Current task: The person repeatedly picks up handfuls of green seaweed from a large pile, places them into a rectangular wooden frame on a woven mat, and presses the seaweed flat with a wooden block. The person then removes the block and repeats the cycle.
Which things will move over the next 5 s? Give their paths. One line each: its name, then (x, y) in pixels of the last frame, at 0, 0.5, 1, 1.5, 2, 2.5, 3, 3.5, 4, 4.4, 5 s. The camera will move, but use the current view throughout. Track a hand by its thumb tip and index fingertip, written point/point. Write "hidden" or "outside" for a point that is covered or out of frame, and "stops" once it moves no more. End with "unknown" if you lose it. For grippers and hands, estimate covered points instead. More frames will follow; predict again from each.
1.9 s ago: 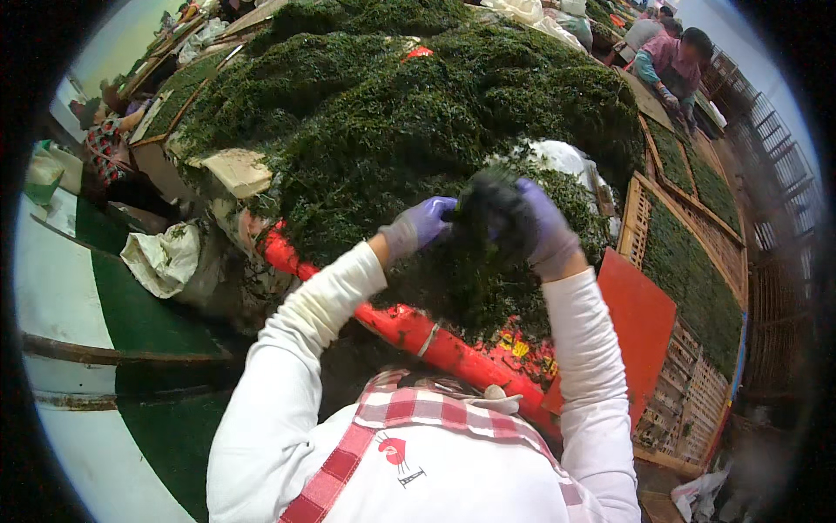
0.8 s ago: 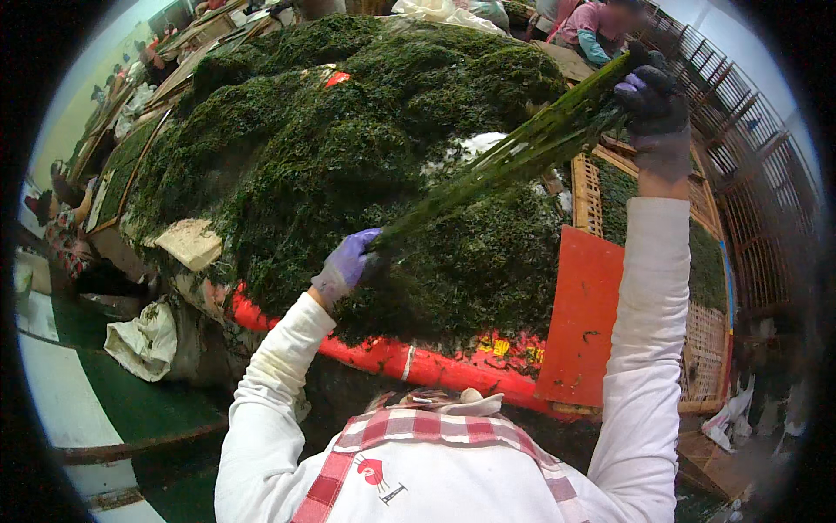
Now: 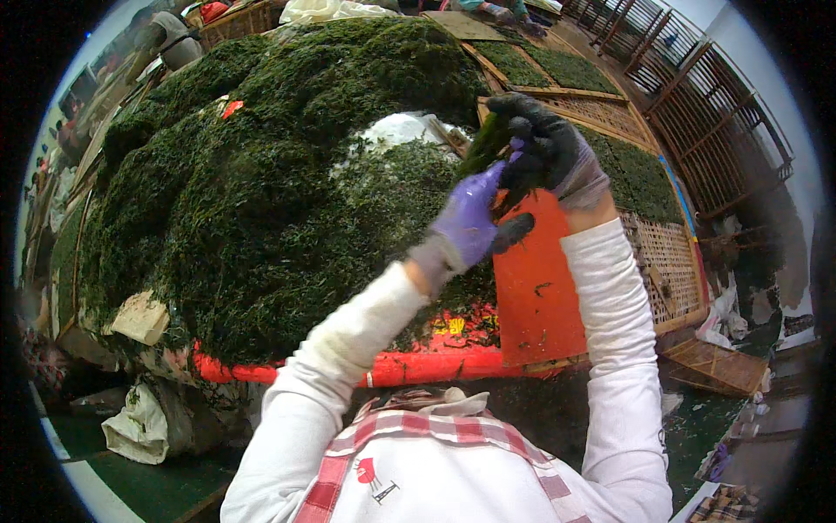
bunch of long green seaweed strands: (491, 146) (489, 254) (554, 251) (569, 267) (648, 251) (571, 215) (606, 215) (605, 222) (600, 214) stops
left hand: (532, 214)/(518, 170) (473, 281)/(481, 274) (363, 236)/(365, 233) (554, 239)/(554, 227) (622, 227)/(615, 215) (505, 199)/(509, 198) (580, 221)/(580, 190) (576, 218)/(583, 211) (570, 196)/(570, 187) (423, 207)/(407, 191) (435, 159)/(420, 145)
right hand: (515, 119)/(491, 100) (479, 237)/(471, 249) (549, 270)/(540, 253) (590, 283)/(572, 288) (672, 261)/(661, 263) (612, 218)/(608, 225) (632, 216)/(630, 230) (632, 227)/(632, 230) (611, 232)/(604, 217) (622, 249)/(615, 222) (628, 242)/(622, 219)

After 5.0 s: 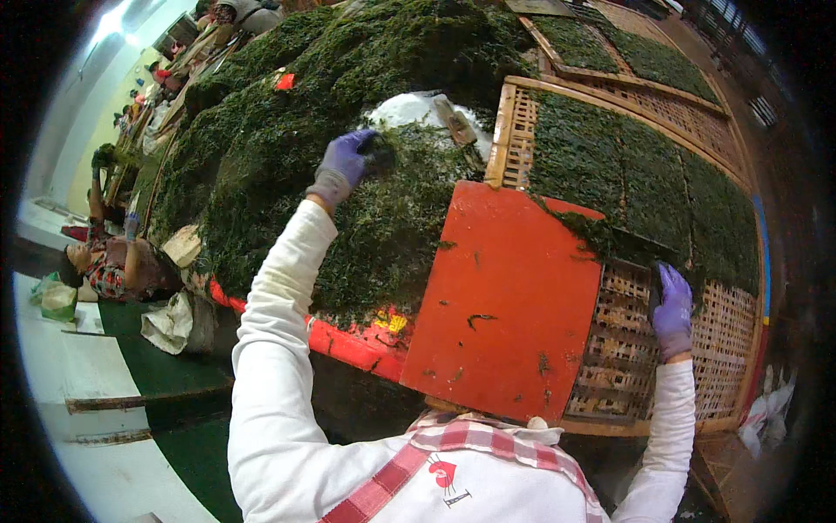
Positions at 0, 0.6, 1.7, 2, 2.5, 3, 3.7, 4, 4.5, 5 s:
bunch of long green seaweed strands: (627, 245) (623, 249) (627, 250) (626, 248) (615, 246) (615, 249) (619, 245) (610, 244) (619, 244) (625, 246)
small handful of seaweed bits: (379, 154) (652, 203) hidden hidden hidden hidden hidden hidden hidden hidden
left hand: (386, 149)/(379, 133) (658, 198)/(657, 172) (602, 261)/(616, 245) (593, 252)/(601, 241) (641, 288)/(664, 262) (647, 286)/(656, 267) (651, 270)/(649, 264) (638, 294)/(652, 269) (529, 220)/(535, 193) (573, 257)/(586, 207)
right hand: (662, 297)/(662, 263) (635, 277)/(626, 245) (630, 274)/(628, 255) (636, 277)/(635, 253) (677, 282)/(683, 248) (677, 271)/(675, 252) (644, 281)/(644, 256) (660, 305)/(661, 273) (658, 289)/(656, 263) (604, 265)/(599, 241)

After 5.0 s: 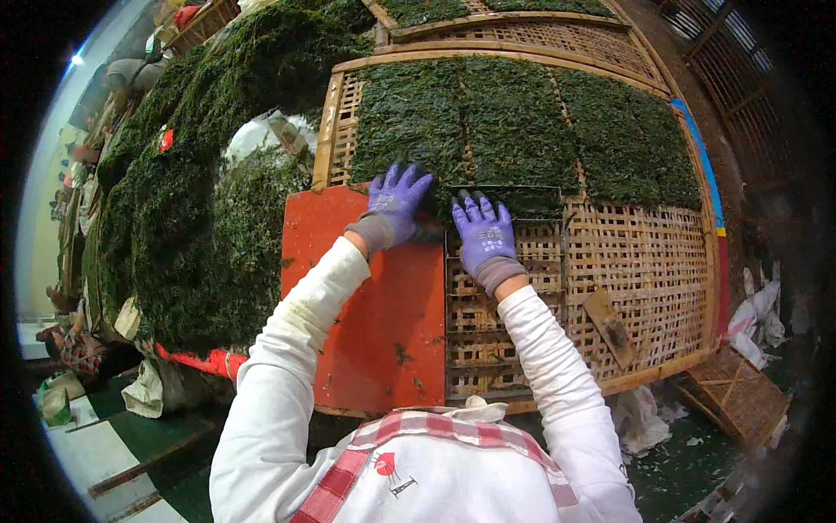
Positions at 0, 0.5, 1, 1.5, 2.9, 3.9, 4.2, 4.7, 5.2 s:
bunch of long green seaweed strands: (490, 200) (502, 202) (505, 202) (503, 198) (518, 204) (490, 202) (486, 200) (495, 202) (501, 200)
left hand: (429, 230)/(429, 173) (435, 209)/(431, 189) (548, 168)/(579, 135) (445, 212)/(447, 171) (466, 230)/(479, 203) (431, 217)/(439, 201) (439, 234)/(448, 210) (459, 193)/(459, 176) (446, 217)/(454, 194)
right hand: (467, 229)/(456, 204) (457, 228)/(453, 204) (456, 237)/(451, 225) (486, 238)/(477, 203) (557, 218)/(561, 191) (537, 241)/(509, 214) (505, 236)/(485, 218) (504, 233)/(498, 217) (487, 238)/(477, 203)

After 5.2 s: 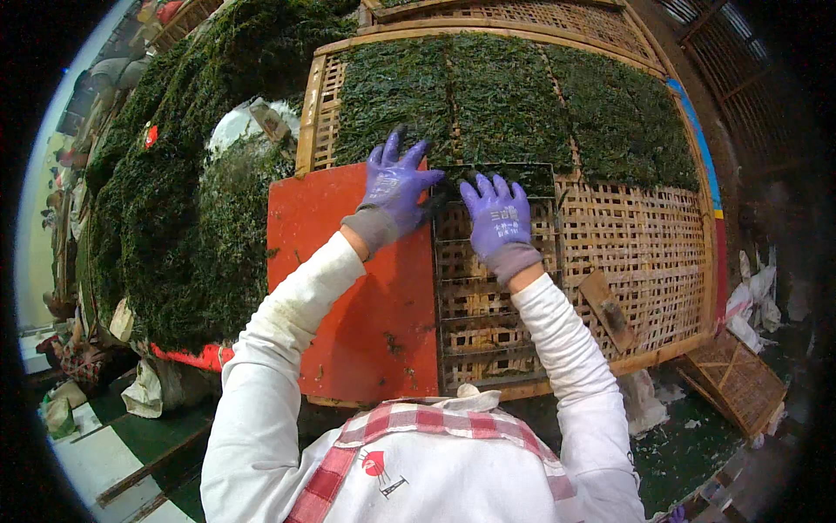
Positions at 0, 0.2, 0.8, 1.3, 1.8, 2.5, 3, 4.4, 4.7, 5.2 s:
wooden pressing block: (607, 311) (607, 311) (607, 311) (605, 305) (490, 181) (474, 179) (452, 199) stops
bunch of long green seaweed strands: hidden hidden hidden hidden hidden hidden hidden (57, 279) (67, 279) (219, 286)
left hand: (433, 199)/(441, 174) (425, 213)/(439, 189) (431, 192)/(437, 175) (412, 204)/(410, 177) (435, 238)/(430, 211) (420, 231)/(420, 206) (193, 277)/(179, 262) unknown
right hand: (478, 218)/(467, 183) (480, 221)/(469, 184) (521, 203)/(512, 174) (621, 316)/(627, 288) (535, 184)/(522, 170) (520, 174)/(506, 154) (417, 240)/(417, 211) (67, 299)/(54, 262) (98, 315)/(98, 301) (227, 274)/(230, 256)

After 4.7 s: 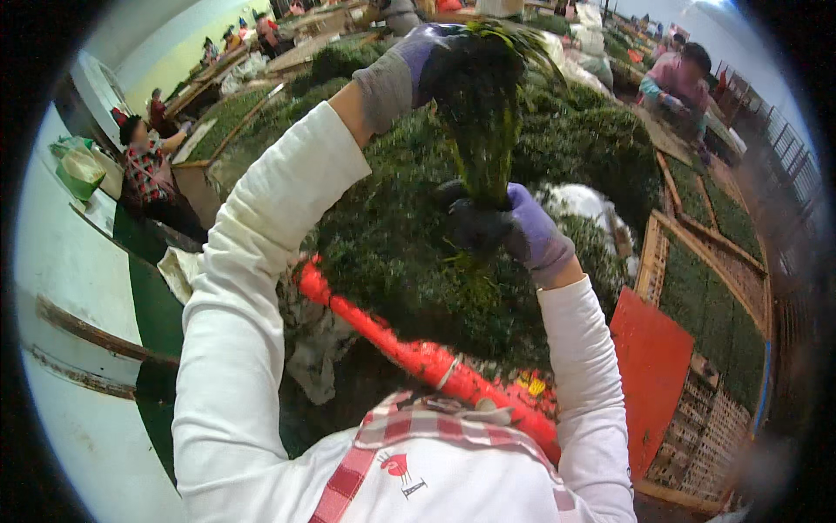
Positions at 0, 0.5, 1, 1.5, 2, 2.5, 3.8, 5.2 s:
bunch of long green seaweed strands: (483, 118) (477, 300) (459, 110) (489, 71) (465, 115) (491, 211) (600, 211) (538, 269)
left hand: (464, 49)/(488, 53) (455, 280)/(467, 270) (450, 41)/(466, 32) (447, 8)/outside (425, 64)/(437, 42) (483, 249)/(490, 236) (491, 266)/(500, 261) (525, 287)/(523, 268)
right hand: (477, 209)/(463, 190) (514, 303)/(518, 290) (544, 248)/(545, 226) (498, 121)/(478, 106) (495, 210)/(478, 193) (509, 184)/(497, 185) (717, 160)/(701, 135) (579, 244)/(568, 246)

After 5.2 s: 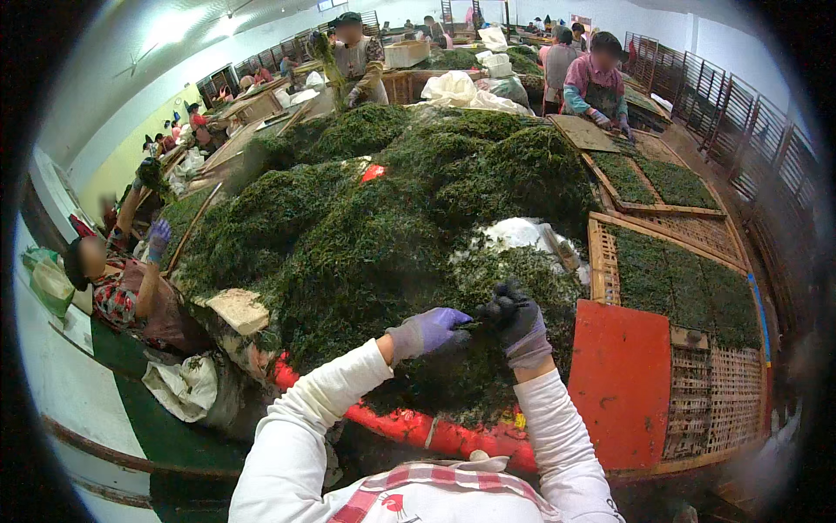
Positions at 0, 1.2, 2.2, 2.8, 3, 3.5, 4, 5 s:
bunch of long green seaweed strands: (481, 318) (651, 386) (660, 350) (681, 358) (683, 360) (690, 358) (670, 358) (669, 358)
small handful of seaweed bits: hidden hidden hidden hidden hidden hidden (519, 305) (545, 302)
left hand: (472, 339)/(468, 320) (644, 351)/(657, 337) (574, 332)/(574, 323) (657, 358)/(662, 340) (666, 361)/(673, 352) (666, 364)/(671, 354) (523, 303)/(515, 290) (548, 306)/(542, 289)
right hand: (514, 281)/(503, 288) (660, 394)/(644, 406) (702, 352)/(702, 361) (708, 361)/(708, 371) (708, 361)/(709, 370) (723, 352)/(721, 337) (687, 382)/(675, 359) (685, 383)/(680, 356)

